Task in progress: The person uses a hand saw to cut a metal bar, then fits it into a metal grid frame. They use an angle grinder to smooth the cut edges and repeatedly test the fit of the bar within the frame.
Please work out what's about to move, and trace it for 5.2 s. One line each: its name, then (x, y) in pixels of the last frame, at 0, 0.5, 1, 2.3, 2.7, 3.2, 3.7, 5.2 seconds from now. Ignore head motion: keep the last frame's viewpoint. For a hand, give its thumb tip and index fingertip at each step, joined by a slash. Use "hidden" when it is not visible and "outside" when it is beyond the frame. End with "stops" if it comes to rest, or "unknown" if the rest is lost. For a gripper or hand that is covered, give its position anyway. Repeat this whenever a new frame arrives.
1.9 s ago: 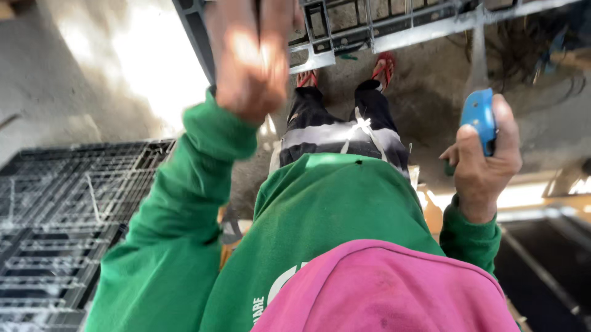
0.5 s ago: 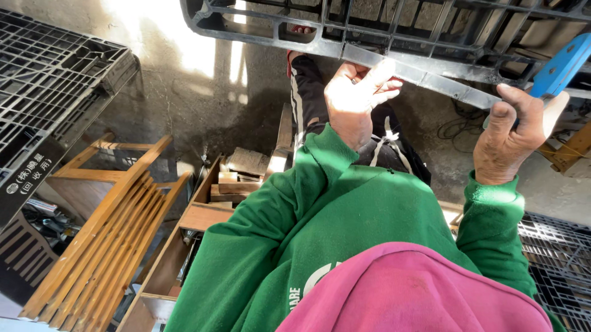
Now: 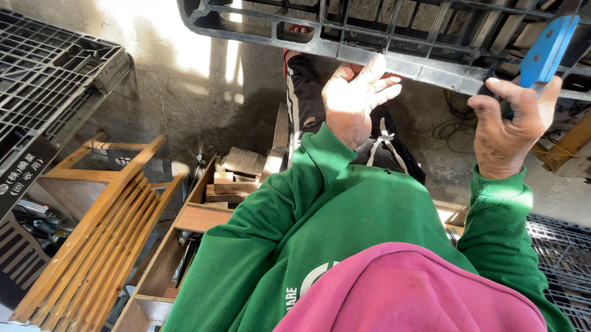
blue-handled hand saw: (547, 53) (533, 49) (523, 59) (409, 133) (401, 128) (393, 147) (370, 134) (371, 96)
narrow gray bar: (420, 72) (421, 67) (417, 68) (422, 67) (419, 65) (414, 52) (404, 31) (381, 36)
left hand: (376, 63)/(378, 65) (376, 57)/(377, 66) (366, 58)/(369, 72) (364, 54)/(368, 69) (364, 55)/(368, 67) (360, 78)/(358, 70) (334, 57)/(329, 69) (341, 51)/(331, 61)
right hand: (468, 96)/(494, 89) (473, 103)/(490, 84) (465, 99)/(480, 83) (408, 167)/(430, 134) (399, 162)/(421, 126) (389, 175)/(409, 143) (372, 162)/(386, 129) (377, 140)/(389, 108)

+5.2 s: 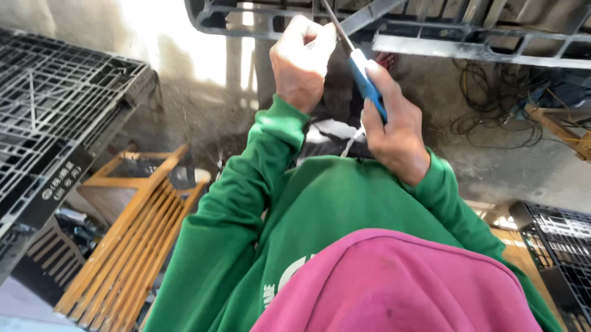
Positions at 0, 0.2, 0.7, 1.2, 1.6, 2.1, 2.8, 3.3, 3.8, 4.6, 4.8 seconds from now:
blue-handled hand saw: (362, 72) (367, 68) (394, 62) (415, 99) (375, 87) (367, 64) (357, 26) (368, 32) outside outside outside
narrow gray bar: (368, 16) outside outside (407, 7) outside outside outside outside outside outside outside
left hand: (332, 34)/(324, 44) (331, 9)/(323, 19) (318, 8)/(315, 17) (347, 16)/(344, 2) (336, 20)/outside (332, 4)/outside (325, 0)/outside (323, 10)/outside outside outside outside
right hand: (372, 115)/(379, 81) (372, 96)/(377, 62) (411, 107)/(422, 65) (421, 145)/(437, 104) (374, 116)/(390, 78) (360, 88)/(377, 46) (343, 42)/(352, 10) (360, 47)/(379, 0) outside outside outside

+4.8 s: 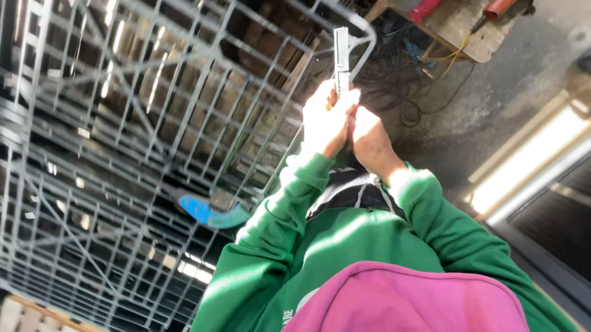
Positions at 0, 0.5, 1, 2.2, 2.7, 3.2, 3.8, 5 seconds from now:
narrow gray bar: (343, 69) outside (386, 24) (292, 114) (283, 160) (283, 160) (287, 135) (284, 106)
angle grinder: (499, 6) (499, 6) hidden (527, 98) (427, 60) (470, 38) (457, 48) (361, 81)
left hand: (354, 95)/(349, 86) outside outside (299, 133)/(288, 116) (410, 193)/(404, 157) (464, 143)/(428, 107) (304, 152)/(281, 148) (280, 117)/(284, 122)
right hand: (345, 121)/(342, 121) outside unknown

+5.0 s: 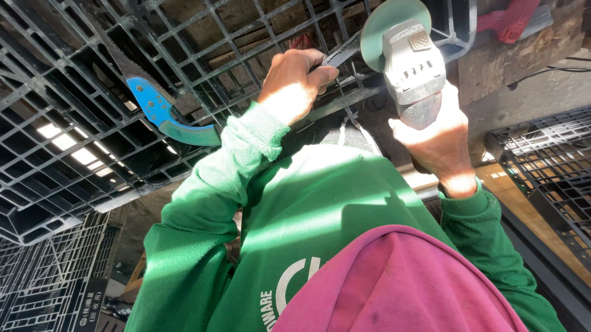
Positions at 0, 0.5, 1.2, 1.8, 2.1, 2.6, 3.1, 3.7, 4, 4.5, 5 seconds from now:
angle grinder: (415, 81) (414, 75) (412, 73) (413, 67) (418, 68) (404, 61) (407, 62) (410, 64) (411, 66) (410, 66) (418, 72)
right hand: (392, 120)/(429, 83) (390, 115)/(427, 78) (391, 113)/(428, 68) (392, 108)/(430, 64) (396, 106)/(438, 61) (392, 103)/(426, 52) (396, 101)/(432, 51) (399, 104)/(436, 55) (401, 104)/(435, 55) (398, 109)/(433, 57) (401, 113)/(442, 62)

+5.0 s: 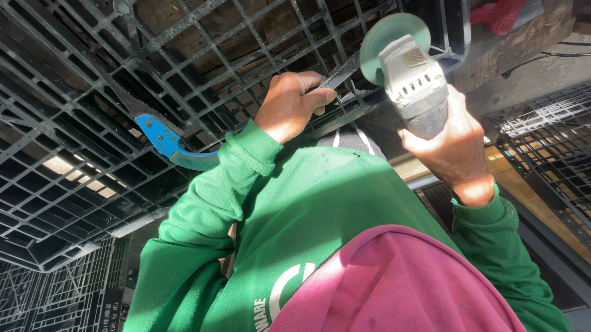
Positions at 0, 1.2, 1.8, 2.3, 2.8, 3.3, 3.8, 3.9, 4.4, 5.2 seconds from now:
narrow gray bar: (341, 73) (470, 54) (460, 60) (461, 52) (458, 53) (455, 57) (455, 52) (457, 54) (459, 57) (462, 56)
angle grinder: (417, 92) (543, 96) (512, 87) (538, 73) (516, 86) (520, 84) (518, 79) (526, 81) (522, 90) (520, 89)
left hand: (331, 93)/(327, 100) (449, 77)/(448, 51) (447, 77)/(444, 50) (441, 74)/(441, 46) (442, 75)/(439, 48) (438, 76)/(434, 49) (436, 74)/(434, 46) (437, 73)/(435, 45) (441, 76)/(439, 49) (441, 75)/(440, 46)
right hand: (403, 130)/(440, 83) (507, 135)/(542, 117) (493, 129)/(535, 84) (507, 116)/(552, 89) (494, 130)/(535, 91) (497, 128)/(539, 93) (493, 127)/(531, 97) (500, 122)/(538, 95) (498, 131)/(535, 103) (500, 129)/(535, 97)

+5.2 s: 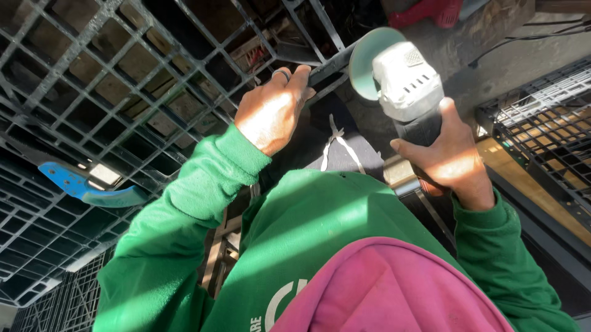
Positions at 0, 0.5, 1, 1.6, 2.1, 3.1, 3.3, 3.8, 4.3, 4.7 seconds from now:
narrow gray bar: (325, 71) (326, 76) (321, 81) (318, 80) (321, 78) (317, 85) (317, 89) (320, 84) stops
angle grinder: (410, 94) (429, 79) (404, 87) (396, 85) (398, 82) (447, 100) (425, 91) (404, 93) (405, 97) (398, 99)
left hand: (310, 93)/(301, 65) (314, 96)/(302, 79) (317, 98)/(306, 94) (313, 96)/(303, 85) (313, 96)/(305, 80) (320, 92)/(316, 77) stops
right hand: (397, 138)/(428, 101) (405, 131)/(436, 104) (391, 137)/(425, 93) (387, 134)/(421, 82) (389, 131)/(421, 80) (427, 149)/(451, 115) (412, 143)/(440, 107) (393, 145)/(422, 106) (390, 143)/(420, 107) (384, 148)/(419, 109)

